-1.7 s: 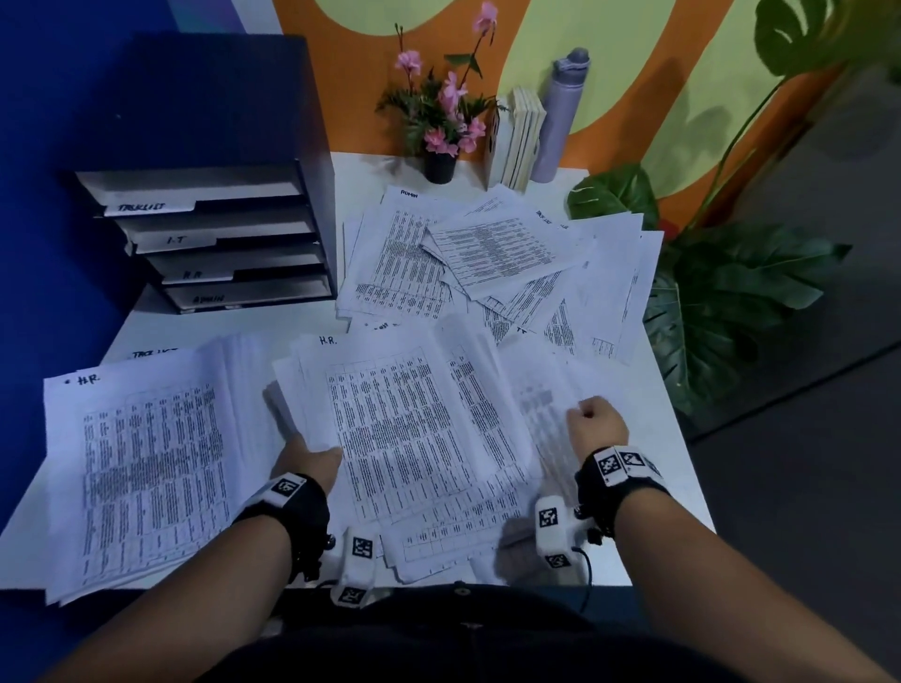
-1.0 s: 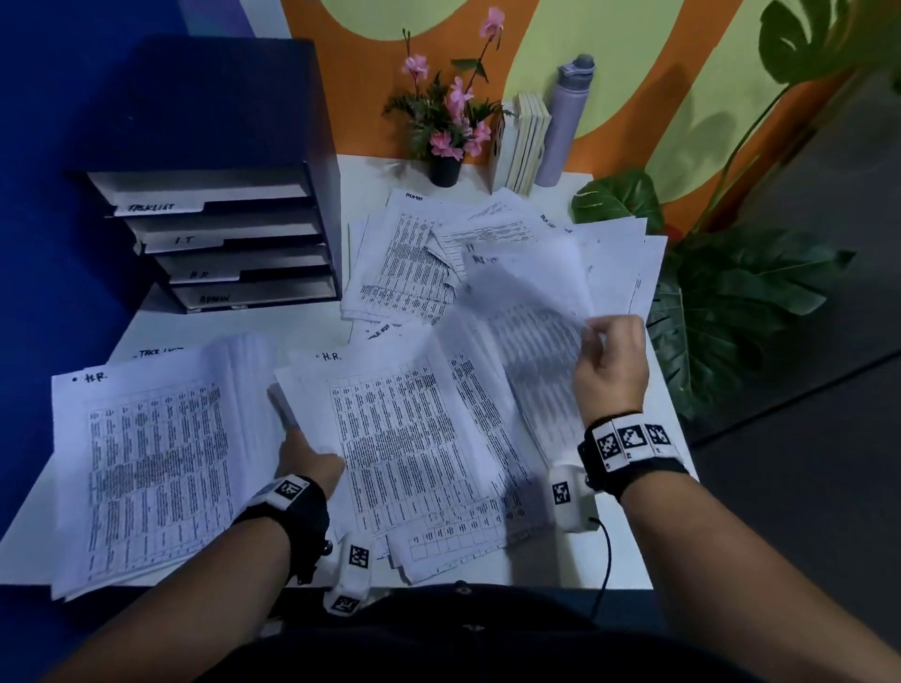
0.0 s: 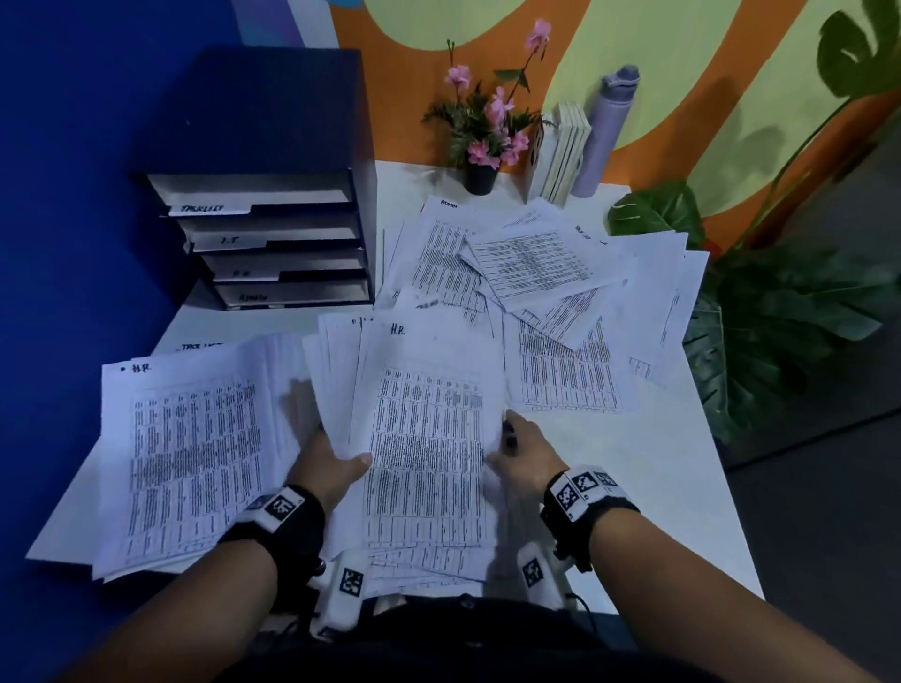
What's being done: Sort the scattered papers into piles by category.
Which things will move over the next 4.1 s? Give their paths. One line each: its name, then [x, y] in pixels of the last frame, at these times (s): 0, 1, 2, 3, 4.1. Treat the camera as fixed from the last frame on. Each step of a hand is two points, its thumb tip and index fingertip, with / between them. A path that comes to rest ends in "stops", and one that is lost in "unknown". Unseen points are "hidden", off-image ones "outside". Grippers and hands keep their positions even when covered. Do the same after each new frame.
stack of mixed printed papers: [411, 451] [451, 375] [456, 360] [243, 405] [214, 414]
bunch of papers marked ADMIN: [434, 258] [434, 258] [434, 258] [434, 258] [454, 270]
left hand: [368, 454]/[351, 422] [382, 399]/[368, 354] [396, 371]/[378, 325] [155, 444]/[154, 432] [421, 314]/[402, 301]
right hand: [488, 454]/[498, 431] [535, 395]/[535, 337] [543, 360]/[554, 286] [454, 388]/[448, 373] [627, 372]/[649, 343]

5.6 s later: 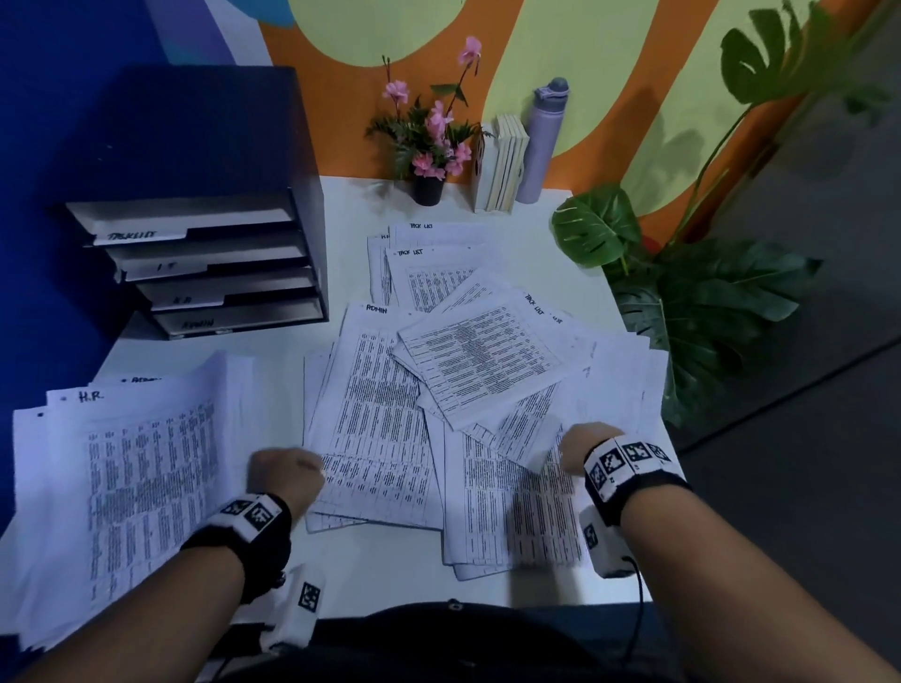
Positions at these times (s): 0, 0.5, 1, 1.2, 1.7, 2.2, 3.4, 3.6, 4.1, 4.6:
bunch of papers marked ADMIN: [373, 423] [379, 412] [370, 401] [347, 361] [377, 308] [394, 345] [401, 319] [417, 278] [509, 452] [513, 440]
thick bunch of papers marked TASK LIST: [490, 352] [483, 350] [473, 343] [487, 381] [514, 422] [546, 434] [578, 335] [580, 320] [612, 397] [616, 377]
left hand: [303, 477]/[326, 468] [338, 442]/[300, 396] [315, 415]/[325, 402] [262, 390]/[279, 357] [240, 324]/[261, 293] [313, 377]/[314, 388] [308, 354]/[316, 339] [310, 301]/[309, 293] [438, 478]/[428, 477] [437, 460]/[428, 450]
right hand: [572, 460]/[578, 467] [524, 390]/[525, 397] [524, 367]/[527, 373] [535, 401]/[538, 406] [586, 438]/[592, 430] [612, 445]/[611, 453] [630, 379]/[629, 367] [624, 367]/[626, 361] [647, 426]/[654, 425] [655, 407]/[645, 398]

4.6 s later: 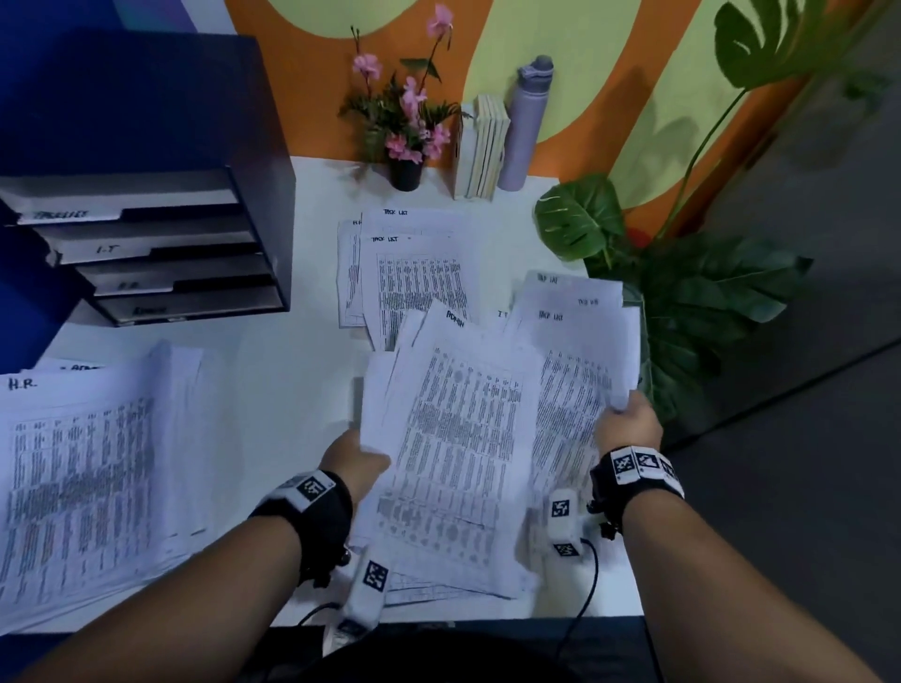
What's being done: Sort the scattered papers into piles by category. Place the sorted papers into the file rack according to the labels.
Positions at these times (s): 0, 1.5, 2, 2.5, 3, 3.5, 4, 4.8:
bunch of papers marked ADMIN: [453, 448] [197, 170] hidden hidden hidden hidden hidden hidden
thick bunch of papers marked TASK LIST: [577, 380] [368, 256] [356, 337] [354, 329] [354, 333] [372, 328] [131, 397] [97, 420]
left hand: [388, 462]/[382, 451] [289, 347]/[257, 299] [285, 325]/[243, 290] [279, 316]/[236, 234] [283, 325]/[269, 254] [299, 310]/[300, 306] [27, 384]/[11, 382] [186, 446]/[152, 395]
right hand: [621, 413]/[612, 402] [436, 293]/[446, 266] [418, 330]/[439, 283] [434, 282]/[446, 232] [440, 291]/[452, 237] [467, 298]/[474, 237] [415, 312]/[428, 306] [403, 308]/[452, 286]

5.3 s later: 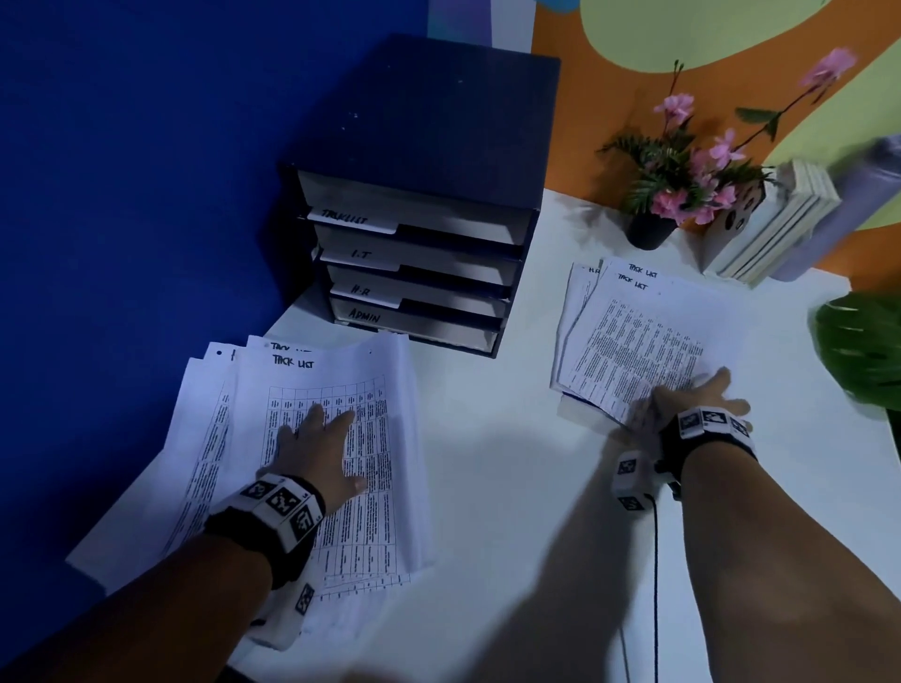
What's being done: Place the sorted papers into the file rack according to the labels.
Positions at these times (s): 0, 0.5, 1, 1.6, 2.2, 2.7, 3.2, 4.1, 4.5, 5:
thick pile of printed papers: [194, 437] [194, 437] [194, 437] [194, 437] [194, 437] [271, 497] [457, 602] outside stops
thin bunch of TASK LIST sheets: [645, 342] [612, 378] hidden hidden [95, 682] [154, 593] outside hidden hidden hidden
left hand: [364, 478]/[349, 407] [364, 481]/[350, 408] [485, 451]/[461, 414] [271, 475]/[243, 451] [198, 452]/[185, 423] [208, 462]/[201, 435] [393, 547]/[386, 482] [433, 579]/[398, 507] [370, 506]/[369, 505] [445, 559]/[425, 508]
right hand: [659, 394]/[722, 376] [647, 417]/[685, 378] [652, 506]/[660, 479] [424, 498]/[448, 437] [385, 485]/[403, 440] [380, 499]/[398, 493] [544, 580]/[577, 556] [670, 636]/[685, 666] [681, 612]/[676, 631] [668, 602]/[674, 628]

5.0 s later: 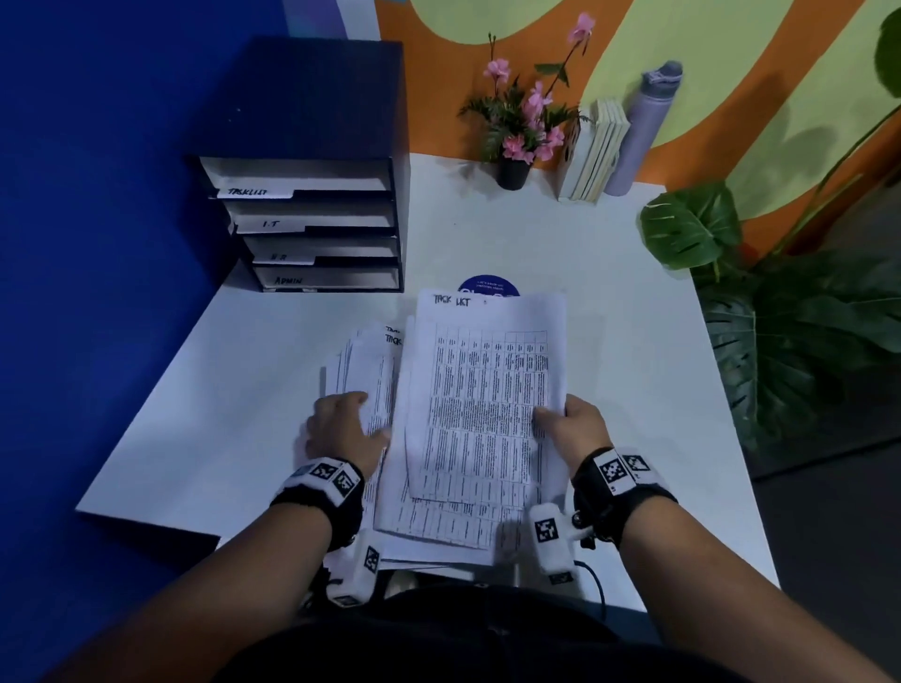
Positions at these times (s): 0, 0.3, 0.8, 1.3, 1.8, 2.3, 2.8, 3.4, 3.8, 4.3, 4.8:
thin bunch of TASK LIST sheets: [486, 406] [502, 423] [496, 417] [505, 439] [508, 425] [490, 301] [471, 336] [563, 335] [629, 357] [639, 326] [635, 327]
text sheets marked I.T.: hidden hidden hidden [445, 447] [445, 447] [445, 447] [445, 447] [445, 447] [445, 447] [445, 447] [413, 426]
left hand: [383, 426]/[363, 398] [341, 437]/[305, 394] [342, 393]/[342, 393] [360, 441]/[328, 403] [322, 413]/[319, 396] [339, 297]/[382, 292] [392, 313]/[371, 304] [404, 360]/[382, 323] [408, 438]/[386, 385] [404, 456]/[379, 395] [348, 428]/[332, 383]
right hand: [537, 410]/[543, 424] [557, 427]/[557, 420] [544, 411]/[544, 404] [555, 442]/[556, 427] [554, 421]/[553, 399] [548, 323]/[567, 290] [522, 359]/[540, 322] [622, 395]/[616, 398] [630, 422]/[609, 389] [630, 400]/[606, 374] [485, 446]/[494, 425]

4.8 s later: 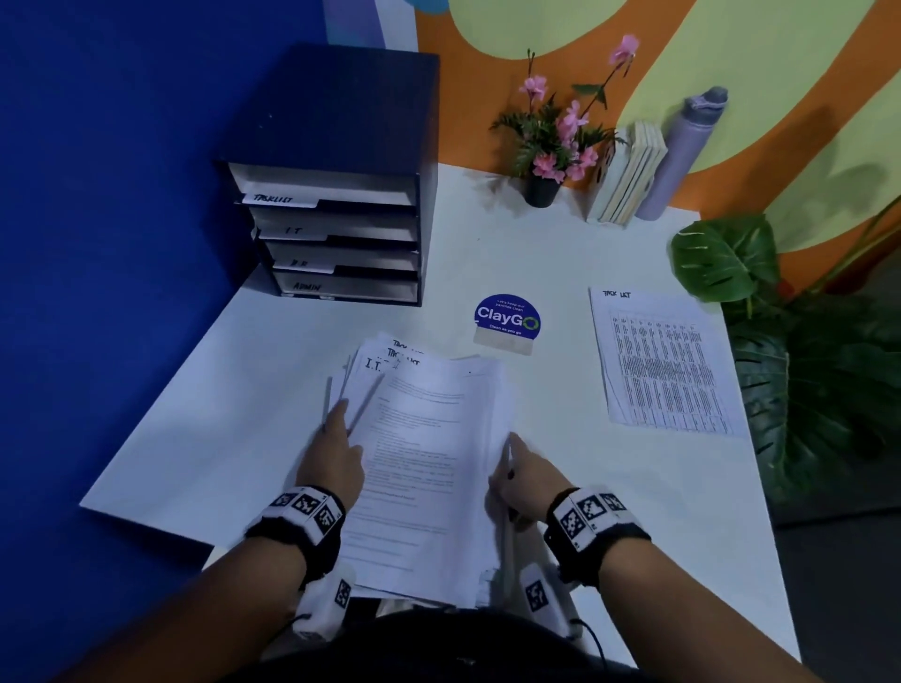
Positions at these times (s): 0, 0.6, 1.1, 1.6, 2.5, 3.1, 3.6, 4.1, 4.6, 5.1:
text sheets marked I.T.: [420, 472] [344, 475] [382, 461] [385, 473] [385, 475] [387, 477] [392, 478] [380, 505] [400, 487] [555, 527]
left hand: [354, 446]/[341, 398] [337, 435]/[348, 410] [318, 437]/[293, 398] [292, 426]/[293, 417] [339, 413]/[347, 407] [335, 421]/[323, 431] [337, 419]/[321, 427] [338, 416]/[324, 437] [351, 414]/[346, 439] [356, 426]/[368, 404]
right hand: [493, 477]/[504, 455] [486, 399]/[464, 416] [478, 433]/[490, 437] [480, 435]/[484, 441] [502, 453]/[497, 433] [505, 449]/[504, 441] [517, 461]/[513, 437] [510, 463]/[513, 456] [519, 442]/[547, 404] [648, 503]/[652, 465]

